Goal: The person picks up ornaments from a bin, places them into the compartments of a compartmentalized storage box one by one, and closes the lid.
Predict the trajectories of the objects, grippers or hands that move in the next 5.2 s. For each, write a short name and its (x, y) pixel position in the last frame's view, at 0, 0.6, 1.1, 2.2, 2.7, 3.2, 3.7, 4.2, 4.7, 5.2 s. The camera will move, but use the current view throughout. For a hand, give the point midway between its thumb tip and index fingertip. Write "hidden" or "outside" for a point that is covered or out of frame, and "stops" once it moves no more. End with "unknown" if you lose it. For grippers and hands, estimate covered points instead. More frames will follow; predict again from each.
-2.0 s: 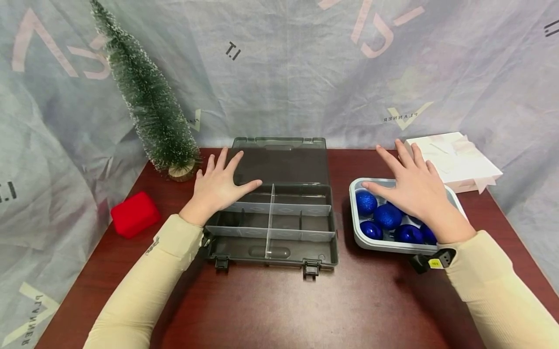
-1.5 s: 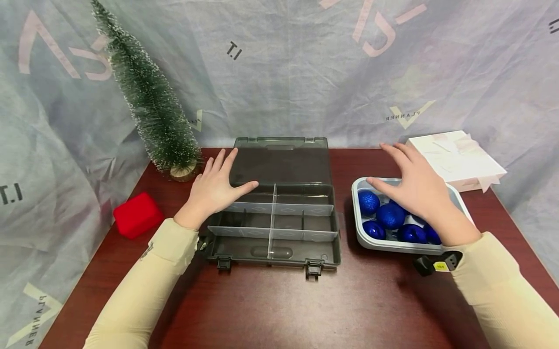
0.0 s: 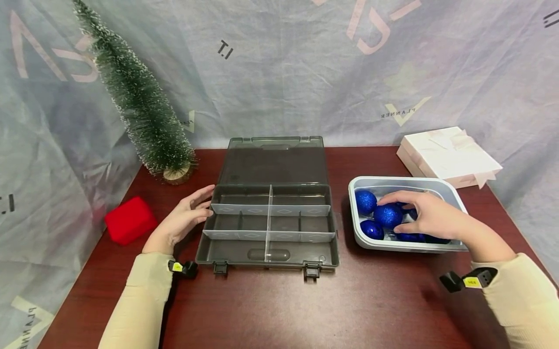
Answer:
blue glitter ball ornament: (388, 215) (390, 213) (393, 200) (328, 180) (278, 174) (253, 179) (248, 191) (248, 192) (230, 196) (230, 196)
right hand: (387, 218) (391, 214) (398, 200) (334, 177) (284, 173) (256, 176) (252, 188) (251, 192) (253, 196) (256, 192)

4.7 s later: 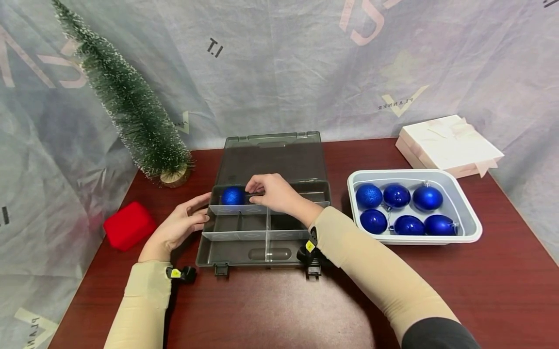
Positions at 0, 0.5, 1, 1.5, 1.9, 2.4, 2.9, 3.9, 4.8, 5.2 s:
blue glitter ball ornament: (369, 196) (369, 196) (369, 196) (369, 196) (369, 196) (369, 196) (369, 195) (369, 191) (351, 174) (325, 178)
right hand: (251, 196) (253, 192) (272, 192) (326, 193) (360, 186) (371, 191) (368, 194) (372, 189) (359, 172) (333, 176)

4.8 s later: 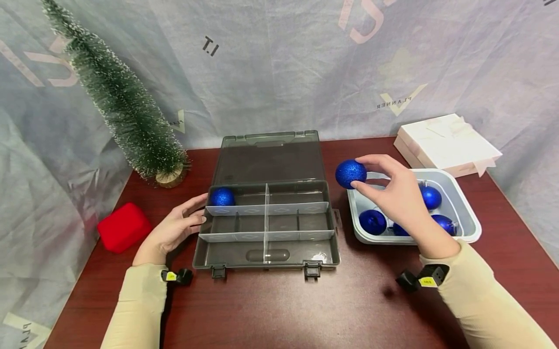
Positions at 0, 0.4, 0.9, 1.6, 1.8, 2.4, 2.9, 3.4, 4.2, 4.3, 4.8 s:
blue glitter ball ornament: (350, 174) (323, 178) (298, 182) (291, 192) (290, 193) (293, 194) (304, 195) stops
right hand: (358, 172) (332, 176) (306, 180) (297, 188) (296, 189) (299, 191) (303, 190) (346, 191) (374, 212) (374, 213) (378, 222)

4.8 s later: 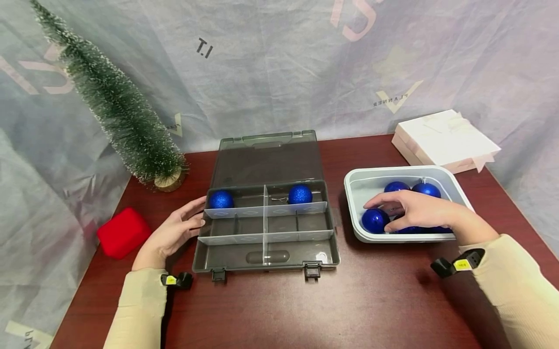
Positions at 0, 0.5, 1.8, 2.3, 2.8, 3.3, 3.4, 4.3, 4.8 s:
shiny blue ball ornament: (376, 221) (374, 216) (305, 204) (253, 209) (229, 212) (223, 218) (223, 219) (222, 227) (222, 227)
right hand: (376, 220) (377, 215) (311, 203) (256, 208) (231, 210) (223, 216) (222, 217) (231, 215) (262, 215)

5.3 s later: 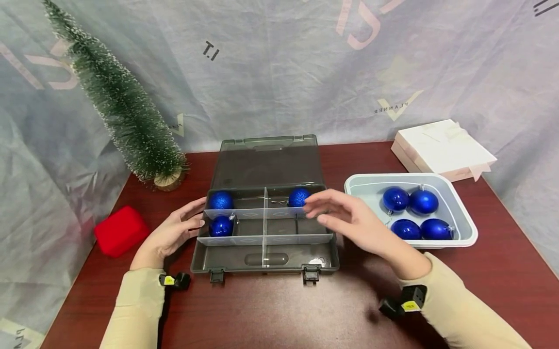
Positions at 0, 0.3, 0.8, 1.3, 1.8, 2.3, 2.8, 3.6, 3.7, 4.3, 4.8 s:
shiny blue ball ornament: (395, 200) (395, 200) (395, 200) (395, 200) (389, 202) (388, 200) (382, 192) (337, 191) (326, 194) (276, 200) (250, 215)
right hand: (315, 210) (352, 194) (396, 182) (402, 188) (393, 200) (392, 199) (390, 190) (345, 190) (334, 193) (282, 199) (254, 212)

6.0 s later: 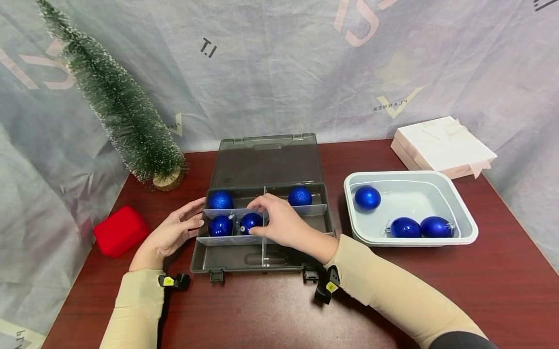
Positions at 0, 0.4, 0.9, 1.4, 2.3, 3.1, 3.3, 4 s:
right hand: (252, 220) (266, 212) (308, 192) (352, 174) (371, 187) (367, 194) (369, 190) (370, 183)

